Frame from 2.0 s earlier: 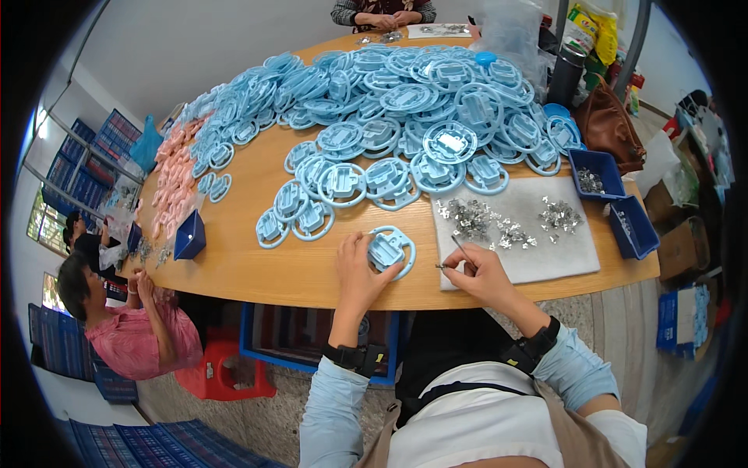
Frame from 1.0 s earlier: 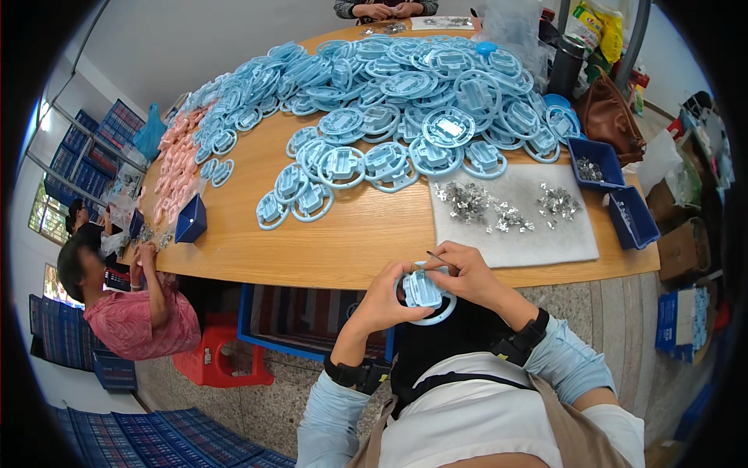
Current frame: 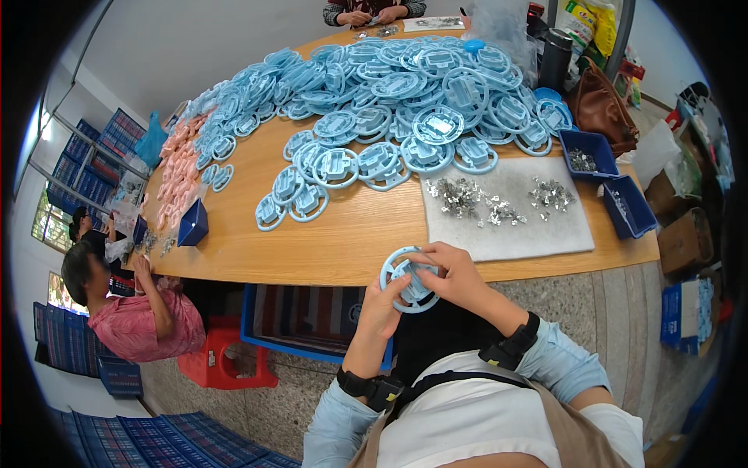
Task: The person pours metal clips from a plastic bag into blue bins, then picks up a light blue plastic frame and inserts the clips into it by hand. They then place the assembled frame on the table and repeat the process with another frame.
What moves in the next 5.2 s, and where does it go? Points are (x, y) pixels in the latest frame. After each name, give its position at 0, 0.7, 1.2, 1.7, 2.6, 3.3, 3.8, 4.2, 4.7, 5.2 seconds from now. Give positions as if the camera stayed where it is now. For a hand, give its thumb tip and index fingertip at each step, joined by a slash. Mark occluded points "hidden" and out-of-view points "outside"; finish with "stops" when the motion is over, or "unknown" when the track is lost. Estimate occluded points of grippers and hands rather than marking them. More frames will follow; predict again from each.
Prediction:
thin metal pick tool: (423, 264) (401, 272) (402, 269) (411, 246) (406, 247) (421, 239) (425, 246) (428, 252) (432, 259) (481, 223)
left hand: (407, 275)/(406, 262) (400, 271)/(403, 260) (399, 270)/(403, 259) (400, 269)/(406, 258) (408, 279)/(409, 265) (401, 275)/(403, 263) (398, 275)/(399, 265) (398, 275)/(399, 266) (390, 277)/(391, 265) (408, 269)/(416, 259)
right hand: (424, 273)/(412, 259) (412, 269)/(404, 263) (415, 270)/(404, 262) (413, 264)/(405, 255) (416, 266)/(409, 256) (418, 266)/(423, 248) (429, 291)/(410, 269) (426, 292)/(411, 270) (437, 276)/(435, 248) (479, 239)/(477, 228)

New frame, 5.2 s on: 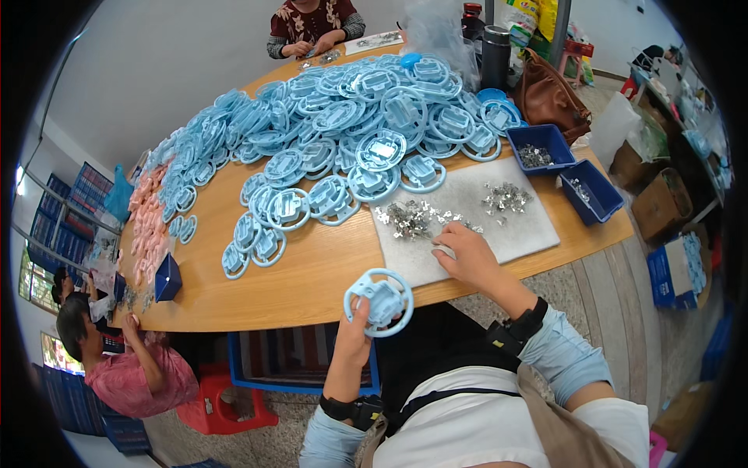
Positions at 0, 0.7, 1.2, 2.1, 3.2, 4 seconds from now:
light blue round plastic frame: (379, 302) (374, 298) (375, 303) (365, 294) stops
thin metal pick tool: (435, 242) (376, 259) (361, 287) hidden hidden hidden
left hand: (368, 300)/(376, 289) (377, 305)/(362, 291) (367, 301)/(361, 294) (356, 295)/(351, 281) stops
right hand: (435, 258)/(432, 248) (380, 275)/(385, 275) (374, 289)/(375, 283) (386, 301)/(366, 281) (379, 306)/(363, 285) (380, 289)/(367, 269)

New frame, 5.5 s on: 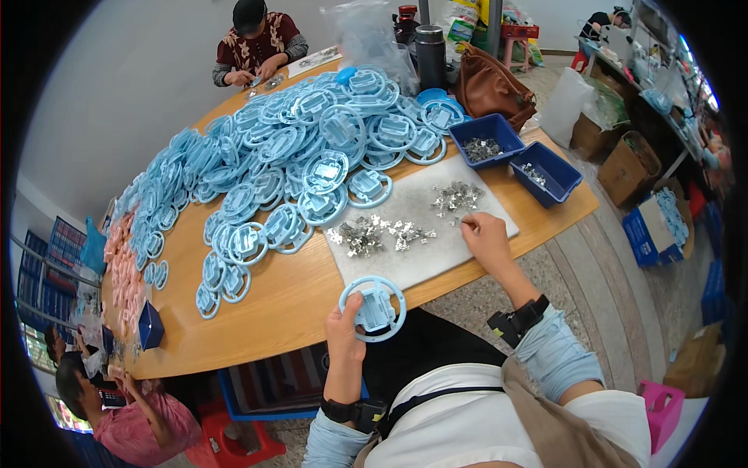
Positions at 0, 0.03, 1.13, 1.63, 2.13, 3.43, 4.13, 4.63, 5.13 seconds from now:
light blue round plastic frame: (373, 309) (374, 309) (378, 306) (373, 309) (373, 308) (298, 379) hidden hidden hidden
light blue round plastic frame: (208, 298) (208, 298) (208, 298) (208, 298) (208, 298) (208, 298) (226, 332) (313, 314) (314, 315)
thin metal pick tool: (460, 221) (462, 221) (389, 270) (370, 286) hidden hidden (391, 262) (377, 246) (382, 246)
left hand: (358, 294)/(362, 289) (360, 293)/(363, 289) (364, 289)/(371, 284) (365, 290)/(372, 287) (368, 292)/(372, 287) (265, 377)/(258, 372) (233, 339)/(216, 321) (322, 330)/(307, 295) (326, 331)/(304, 298)
right hand: (453, 231)/(454, 226) (463, 224)/(464, 220) (391, 285)/(388, 278) (386, 296)/(381, 290) (387, 300)/(380, 287) (334, 357)/(326, 341) (392, 268)/(391, 263) (385, 251)/(387, 249) (388, 253)/(388, 246)

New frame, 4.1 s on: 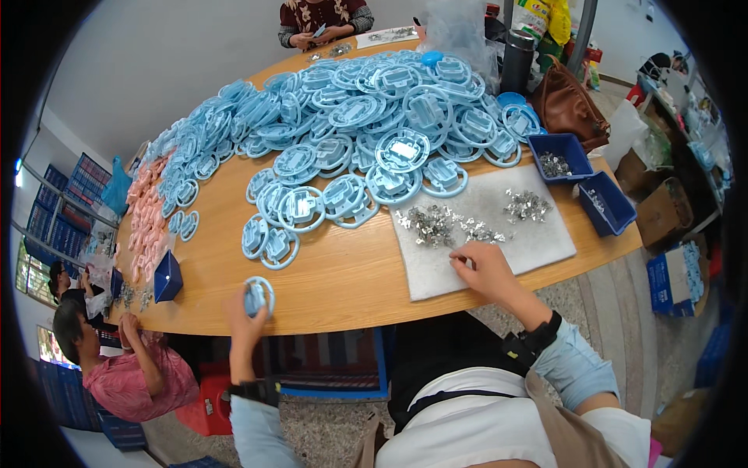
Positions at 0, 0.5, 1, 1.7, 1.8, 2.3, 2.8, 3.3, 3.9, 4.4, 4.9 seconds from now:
light blue round plastic frame: (258, 300) (372, 298) (372, 299) (385, 302) (385, 304) (382, 306) (383, 306) (384, 305) (383, 307) (383, 309) (372, 315)
thin metal pick tool: (456, 257) (443, 238) (449, 239) (415, 243) (398, 258) (386, 265) (382, 275) (377, 294) (381, 264) (374, 270) (391, 255)
small metal clip: hidden hidden hidden (409, 260) (392, 274) (376, 281) (377, 282) hidden hidden hidden hidden
left hand: (262, 308)/(246, 285) (371, 314)/(364, 276) (374, 316)/(359, 278) (396, 316)/(374, 276) (393, 312)/(370, 274) (372, 288)/(368, 285) (375, 289)/(369, 289) (374, 294)/(370, 289) (391, 317)/(374, 290) (400, 317)/(375, 286) (365, 307)/(351, 287)
right hand: (456, 264)/(455, 258) (450, 245)/(453, 243) (455, 248)/(455, 240) (414, 264)/(415, 258) (398, 280)/(398, 272) (385, 285)/(386, 278) (388, 290)/(386, 281) (388, 294)/(389, 287) (388, 287)/(384, 280) (387, 293)/(384, 284) (379, 293)/(378, 280)

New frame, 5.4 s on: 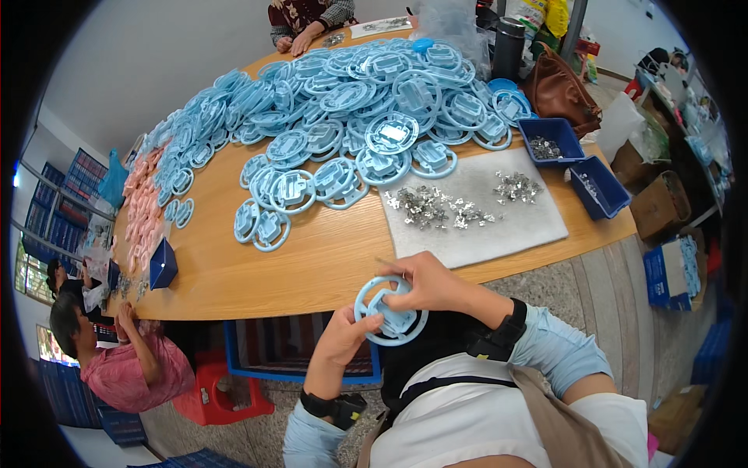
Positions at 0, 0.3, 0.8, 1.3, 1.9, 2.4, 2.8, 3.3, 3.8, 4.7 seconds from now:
light blue round plastic frame: (392, 310) (393, 304) (400, 284) (403, 282) (403, 283) (401, 284) (389, 276) stops
thin metal pick tool: (387, 263) (465, 232) (479, 221) (405, 248) (405, 254) hidden hidden hidden hidden hidden
left hand: (379, 322)/(384, 304) (384, 294)/(394, 291) (383, 276)/(389, 267) (392, 280)/(387, 269) (394, 280)/(389, 269) (397, 286)/(387, 273) (377, 273)/(377, 261) stops
right hand: (390, 296)/(382, 276) (462, 241)/(459, 234) (475, 223)/(477, 222) (408, 259)/(410, 254) (409, 264)/(412, 260) (410, 279)/(404, 268) (412, 278)/(400, 254) (412, 289)/(395, 263) (412, 290)/(397, 264) (405, 284)/(394, 261)

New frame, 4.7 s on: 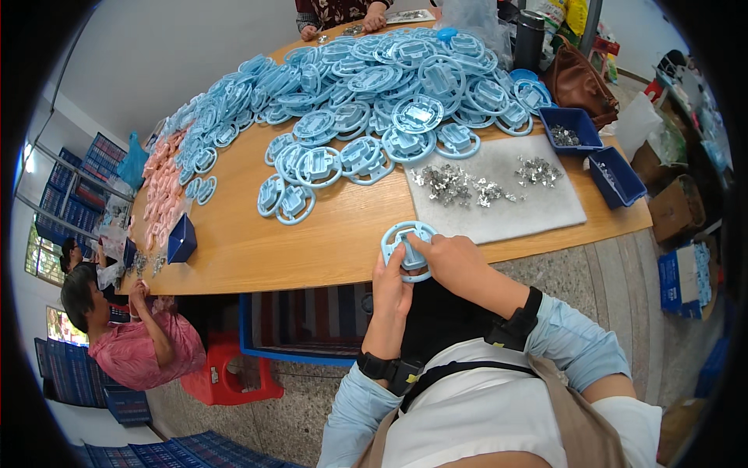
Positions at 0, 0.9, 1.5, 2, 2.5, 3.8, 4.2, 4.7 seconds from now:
light blue round plastic frame: (410, 252) (410, 253) (429, 271) (418, 261) (424, 256) (452, 255) (454, 249) (434, 237)
thin metal pick tool: hidden hidden (439, 235) (463, 214) (544, 189) (515, 200) (515, 201) (501, 203)
small metal clip: hidden hidden hidden hidden hidden (510, 210) (507, 212) (481, 218)
left hand: (401, 245)/(400, 233) (401, 246)/(401, 234) (410, 257)/(419, 253) (405, 247)/(408, 246) (411, 239)/(415, 237) (453, 276)/(458, 251) (456, 273)/(459, 246) (440, 236)/(433, 227)
right hand: (428, 259)/(417, 236) (429, 256)/(423, 231) (449, 248)/(436, 236) (461, 224)/(457, 211) (543, 192)/(542, 190) (514, 213)/(517, 209) (513, 217)/(515, 213) (490, 225)/(492, 219)

